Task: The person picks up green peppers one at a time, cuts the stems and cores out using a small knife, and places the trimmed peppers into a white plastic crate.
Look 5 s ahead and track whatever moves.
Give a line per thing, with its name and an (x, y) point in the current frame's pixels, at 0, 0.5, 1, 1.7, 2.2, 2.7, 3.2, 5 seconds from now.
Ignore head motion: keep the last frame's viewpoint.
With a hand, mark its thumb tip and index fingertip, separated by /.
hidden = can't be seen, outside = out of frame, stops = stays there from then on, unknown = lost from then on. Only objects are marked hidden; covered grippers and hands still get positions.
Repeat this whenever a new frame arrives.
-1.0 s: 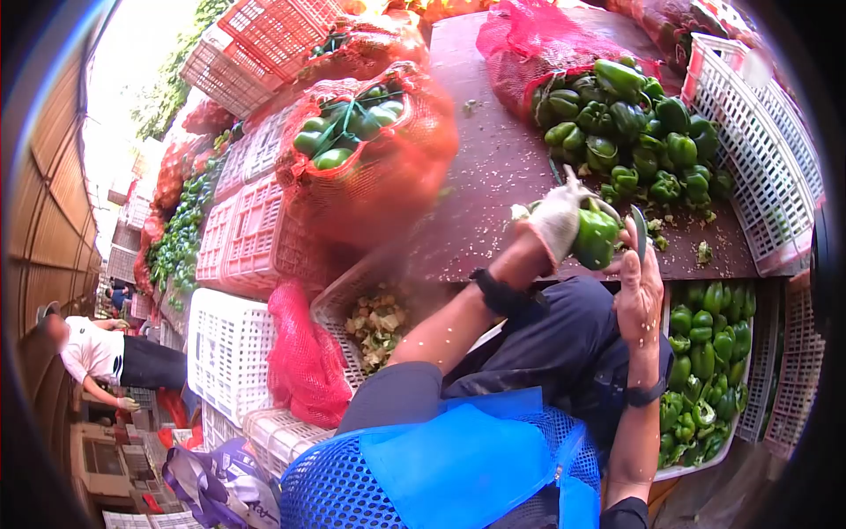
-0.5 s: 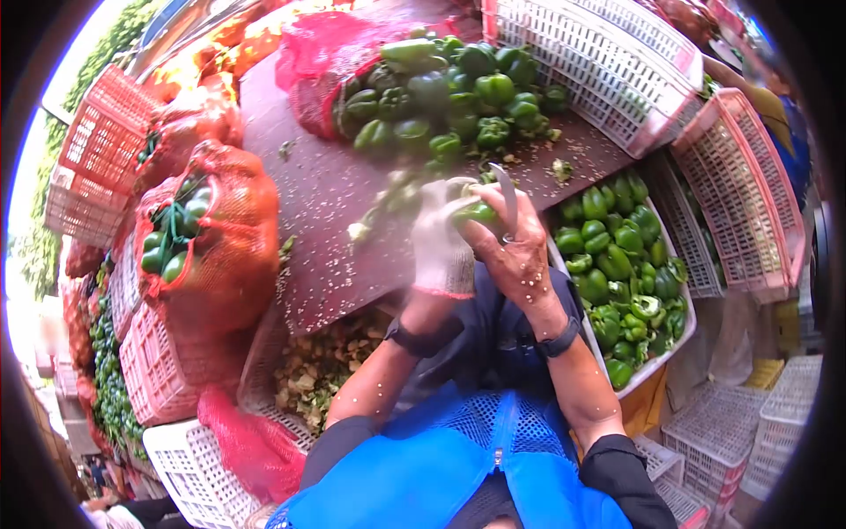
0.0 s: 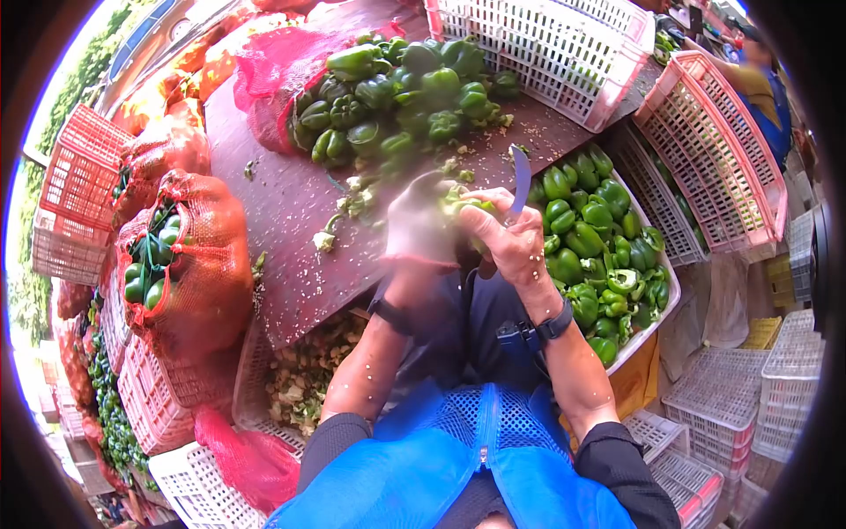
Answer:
small knife: (520, 183) (622, 226) (570, 217) (475, 205) (400, 188) (359, 184) (611, 224) (405, 213)
green bell pepper: (468, 212) (589, 231) hidden hidden hidden hidden hidden hidden
cut green pepper piece: hidden (418, 179) (459, 197) (457, 208) (382, 240) (341, 229) (580, 246) hidden
green bell pepper: (398, 147) (398, 147) (398, 147) (398, 147) (398, 147) (398, 147) (398, 147) (381, 182)
left hand: (459, 202)/(454, 186) (381, 145)/(423, 149) (424, 159)/(456, 170) (458, 214)/(448, 203) (355, 211)/(375, 207) (319, 201)/(349, 197) (405, 189)/(430, 180) (342, 178)/(345, 160)
right hand: (465, 215)/(464, 199) (583, 231)/(585, 218) (558, 266)/(563, 253) (466, 228)/(454, 203) (385, 217)/(382, 197) (342, 223)/(336, 206) (577, 249)/(583, 233) (400, 228)/(407, 249)

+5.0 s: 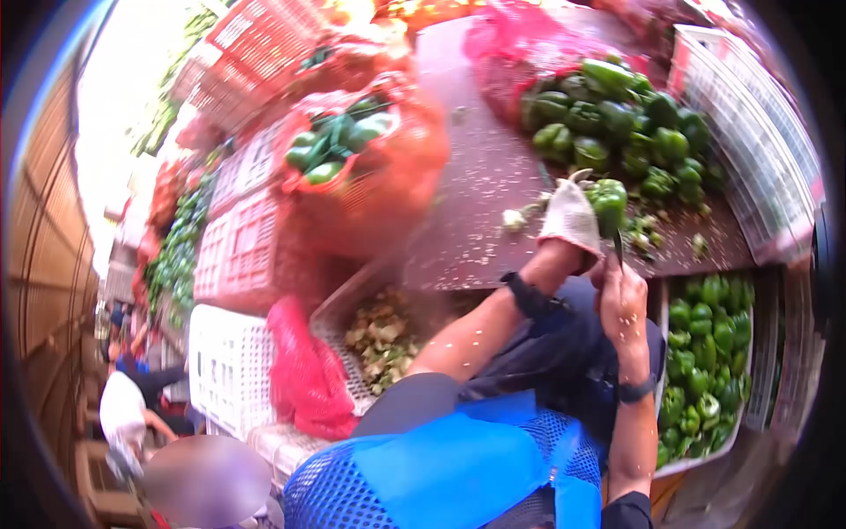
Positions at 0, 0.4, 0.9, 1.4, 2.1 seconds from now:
small knife: (617, 247) (642, 220) (649, 222) (660, 250) hidden
green bell pepper: (607, 206) (621, 233) (612, 232) (595, 244) (613, 246)
left hand: (579, 182)/(585, 167) (606, 223)/(605, 195) (607, 237)/(608, 215) (576, 198)/(587, 198) (596, 260)/(602, 230)
right hand: (611, 258)/(599, 278) (635, 241)/(633, 213) (618, 235)/(622, 213) (613, 253)/(618, 233) (613, 254)/(614, 227)

